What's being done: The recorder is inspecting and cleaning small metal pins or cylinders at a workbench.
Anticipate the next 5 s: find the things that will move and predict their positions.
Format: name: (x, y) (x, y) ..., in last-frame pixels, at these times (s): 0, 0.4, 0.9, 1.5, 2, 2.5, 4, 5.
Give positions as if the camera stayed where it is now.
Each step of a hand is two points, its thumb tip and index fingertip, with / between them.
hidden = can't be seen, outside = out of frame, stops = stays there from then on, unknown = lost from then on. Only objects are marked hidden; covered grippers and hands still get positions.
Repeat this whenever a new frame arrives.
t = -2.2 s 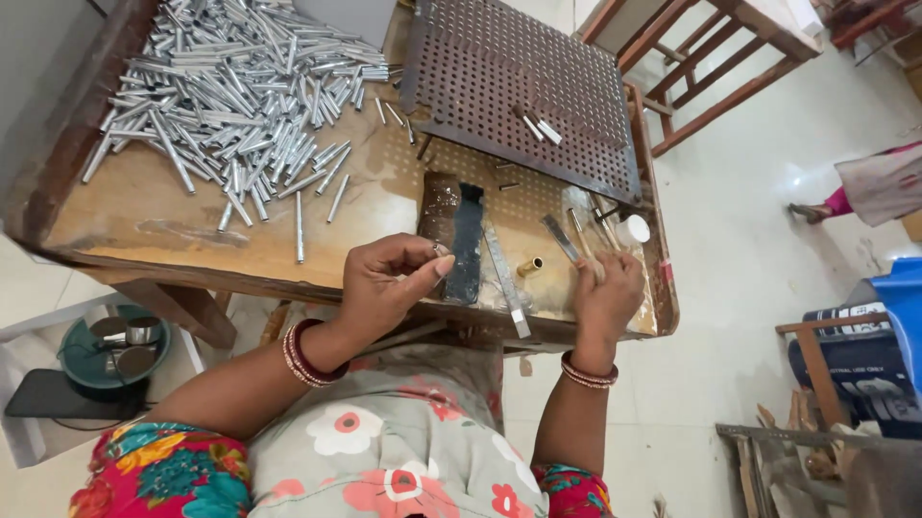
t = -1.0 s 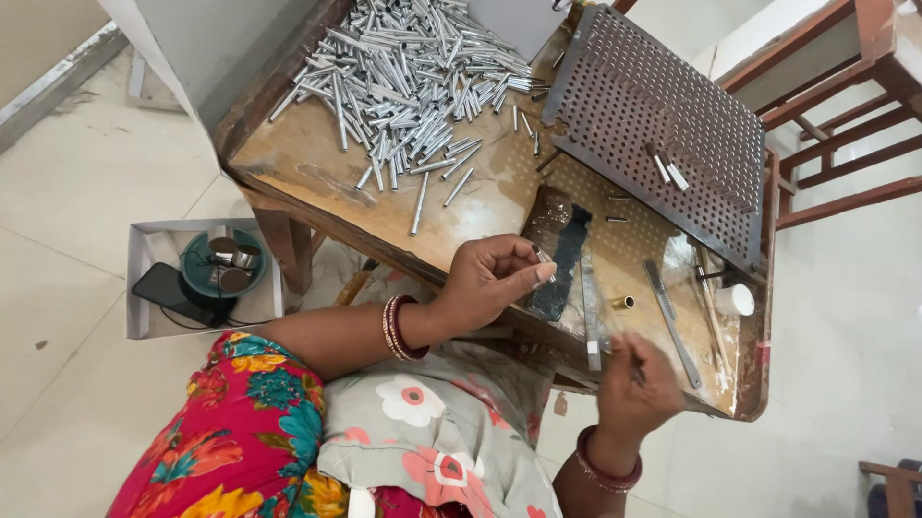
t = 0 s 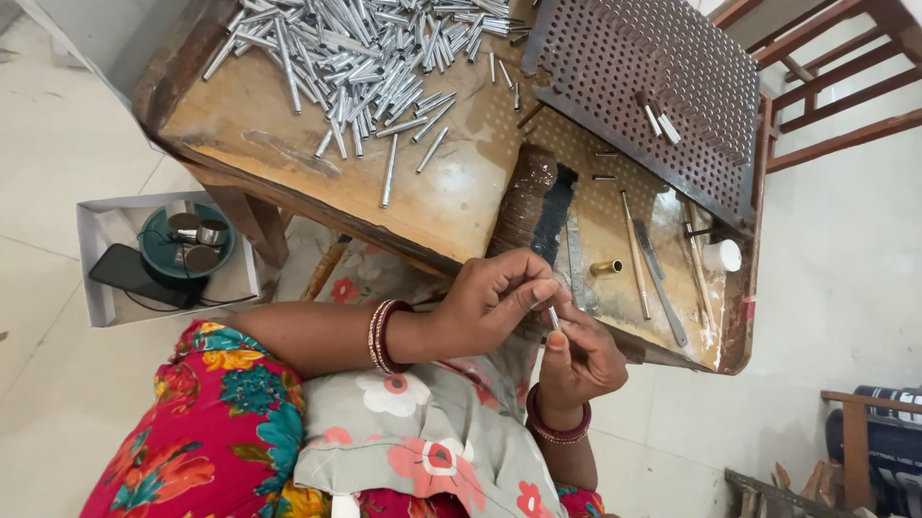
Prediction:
short silver metal tube: (553, 318) (547, 330) (609, 347) (591, 348) (565, 338) (662, 134) (674, 120) (674, 120)
left hand: (546, 287)/(549, 294) (556, 324)/(547, 314) (521, 369)/(520, 353) (525, 367)/(519, 352) (575, 331)/(559, 328) (479, 220)/(487, 173) (491, 261)/(485, 256) (540, 261)/(533, 264)
right hand: (556, 335)/(565, 322) (549, 333)/(557, 332) (609, 357)/(616, 350) (598, 361)/(599, 351) (549, 346)/(563, 342) (649, 162)/(667, 156) (546, 258)/(556, 256) (615, 295)/(632, 287)

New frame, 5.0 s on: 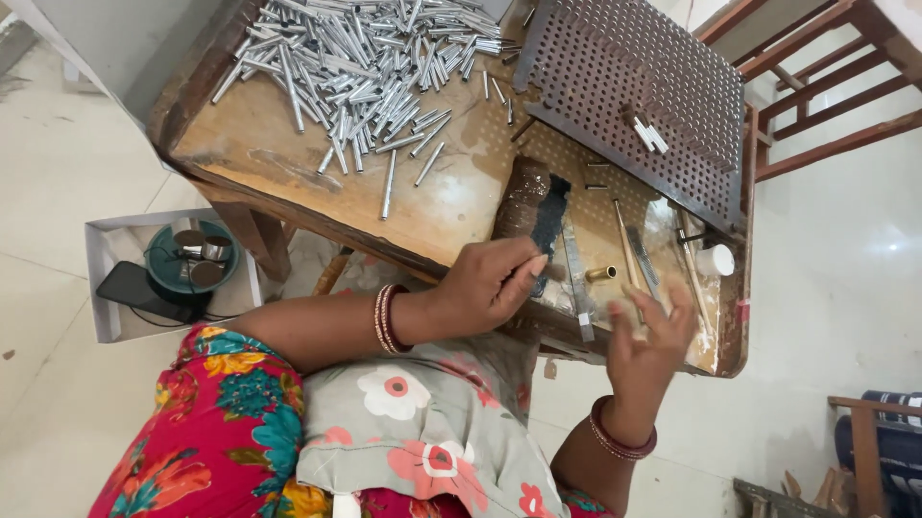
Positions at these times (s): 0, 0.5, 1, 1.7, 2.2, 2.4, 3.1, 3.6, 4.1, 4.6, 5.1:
short brass sleeve: (601, 273) (601, 273) (601, 273) (601, 273) (626, 260) (625, 260) (633, 259) (620, 260) (609, 259) stops
small translucent brown film sheet: (543, 269) (598, 303) (631, 257) (627, 258) (624, 259) (623, 259) (628, 258) (618, 262) (638, 265) (611, 290) (591, 294)
left hand: (540, 264)/(533, 267) (566, 272)/(550, 279) (609, 267)/(649, 210) (596, 230)/(619, 144) (519, 177)/(510, 165) (516, 178)/(507, 166) (512, 181)/(504, 171) (508, 189)/(502, 177) (552, 222)/(547, 204) (600, 288)/(590, 285) (585, 289)/(570, 291)
right hand: (615, 296)/(632, 288) (622, 304)/(619, 297) (630, 260)/(628, 261) (610, 257)/(650, 231) (603, 255)/(622, 255) (599, 260)/(616, 256) (604, 253)/(623, 256) (603, 264)/(618, 259) (662, 266)/(656, 268) (629, 305)/(620, 298) (595, 296)/(595, 297)

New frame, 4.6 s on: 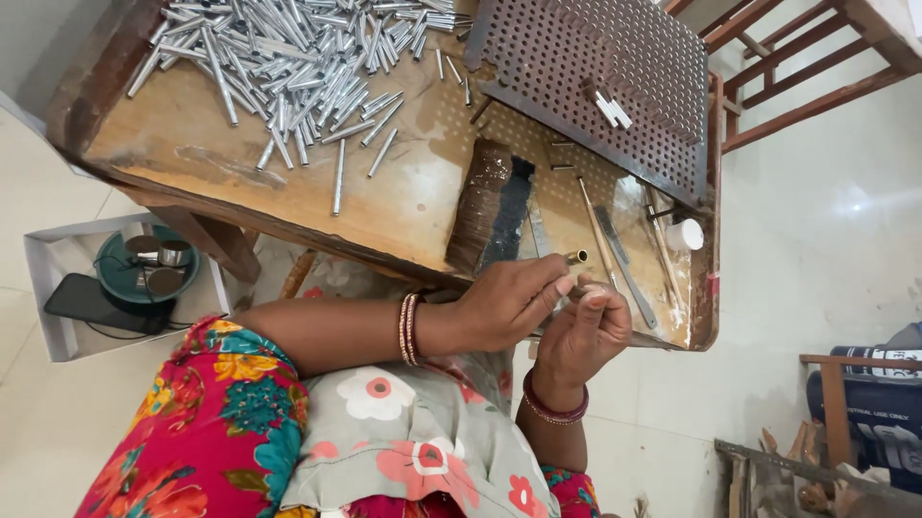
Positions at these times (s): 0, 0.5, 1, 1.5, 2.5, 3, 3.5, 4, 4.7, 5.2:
thin brass-coloured rod tool: (596, 235) (596, 235) (596, 235) (596, 235) (596, 235) (596, 235) (596, 235) (596, 235) (547, 305) (537, 292)
short silver metal tube: hidden hidden hidden (530, 274) (526, 300) (526, 294) (531, 302) (521, 275) (485, 216) (495, 231)
small translucent brown film sheet: (581, 288) (561, 293) (591, 281) (556, 282) (541, 307) (549, 301) (553, 310) hidden hidden hidden
left hand: (569, 288)/(559, 285) (554, 290)/(540, 292) (391, 130)/(391, 121) (517, 283)/(525, 264) (520, 304)/(527, 290) (521, 302)/(517, 285) (522, 310)/(525, 296) (507, 279)/(511, 263) (480, 219)/(483, 220) (493, 239)/(488, 244)
right hand: (599, 302)/(590, 294) (565, 294)/(566, 296) (604, 279)/(605, 275) (576, 293)/(569, 282) (542, 304)/(558, 296) (549, 347)/(584, 277) (546, 339)/(572, 286) (532, 290)/(542, 280) (554, 308)/(566, 306) (542, 304)/(552, 297)

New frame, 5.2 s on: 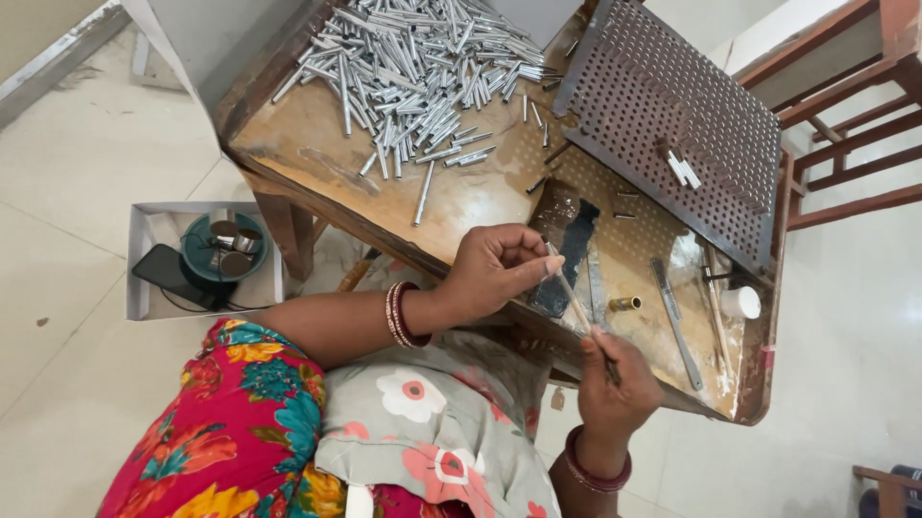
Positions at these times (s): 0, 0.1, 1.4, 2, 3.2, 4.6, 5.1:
thin brass-coloured rod tool: (585, 322) (635, 313) (657, 294) stops
short silver metal tube: (555, 258) (552, 257) (568, 335) (566, 335) (606, 365) (607, 253) (605, 257)
left hand: (552, 265)/(546, 269) (552, 266)/(543, 272) (570, 304)/(562, 316) (579, 331)/(574, 324) (536, 400)/(534, 384) (514, 209)/(509, 197) (529, 250)/(527, 213)
right hand: (588, 336)/(598, 331) (641, 327)/(647, 325) (563, 347)/(578, 344) (552, 350)/(560, 356) (607, 396)/(611, 390) (778, 284)/(781, 284) (571, 246)/(573, 241)

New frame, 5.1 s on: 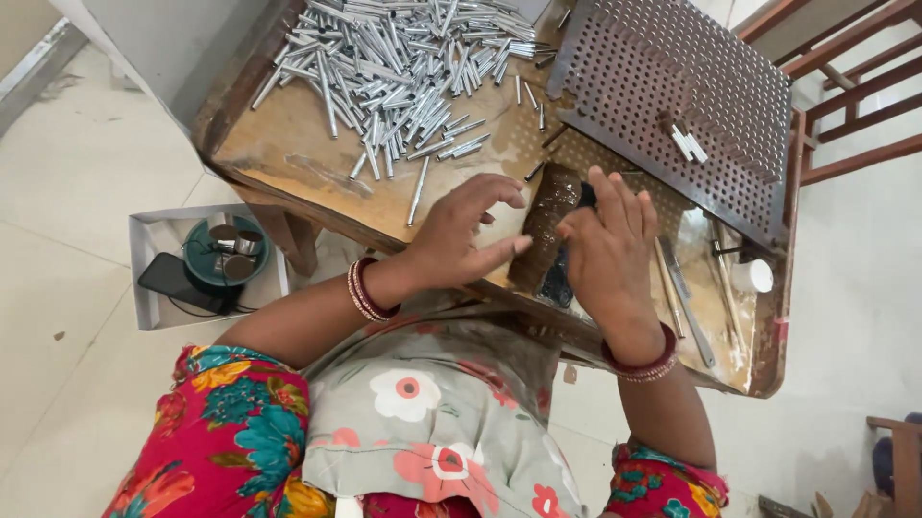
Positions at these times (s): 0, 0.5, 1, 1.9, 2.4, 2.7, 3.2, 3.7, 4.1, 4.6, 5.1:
short silver metal tube: (602, 244) (602, 246) (685, 151) (697, 151) stops
small translucent brown film sheet: hidden hidden hidden hidden hidden hidden hidden (525, 264) (529, 271) (562, 294) (571, 309)
left hand: (521, 239)/(518, 200) (533, 279)/(547, 196) (515, 227)/(536, 195) (545, 269)/(565, 170) (506, 281)/(568, 190) (553, 281)/(557, 168) (516, 269)/(529, 186) (508, 266)/(519, 221) (513, 280)/(512, 263) (549, 291)/(536, 278) (559, 304)/(543, 306)
right hand: (567, 233)/(569, 228) (604, 252)/(602, 235) (695, 168)/(717, 151) (529, 301)/(567, 272) (537, 287)/(570, 267) (588, 302)/(619, 246) (610, 313)/(626, 245) (527, 269)/(531, 265) (529, 271)/(538, 272) (569, 300)/(582, 302) (589, 323)/(589, 310)

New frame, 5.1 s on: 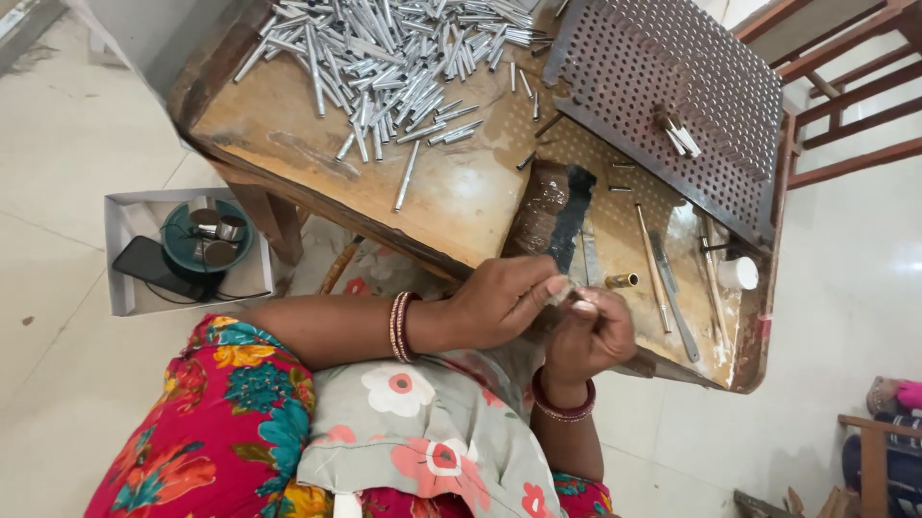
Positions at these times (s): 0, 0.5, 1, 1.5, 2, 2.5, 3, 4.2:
short brass sleeve: (621, 281) (621, 281) (621, 281) (637, 275) (638, 273) (645, 272) (625, 271) (627, 273)
small translucent brown film sheet: (571, 292) (646, 276) (641, 275) (638, 275) (639, 274) (645, 272) (648, 274) (623, 304)
left hand: (561, 287)/(543, 289) (633, 287)/(682, 228) (622, 276)/(683, 215) (557, 215)/(547, 213) (544, 200)/(537, 182) (539, 203)/(530, 183) (538, 202)/(529, 185) (612, 299)/(602, 296)
right hand: (589, 306)/(588, 293) (656, 275)/(651, 277) (607, 296)/(666, 256) (624, 271)/(636, 272) (616, 270)/(636, 268) (615, 265)/(633, 272) (629, 264)/(647, 261) (627, 324)/(633, 295)

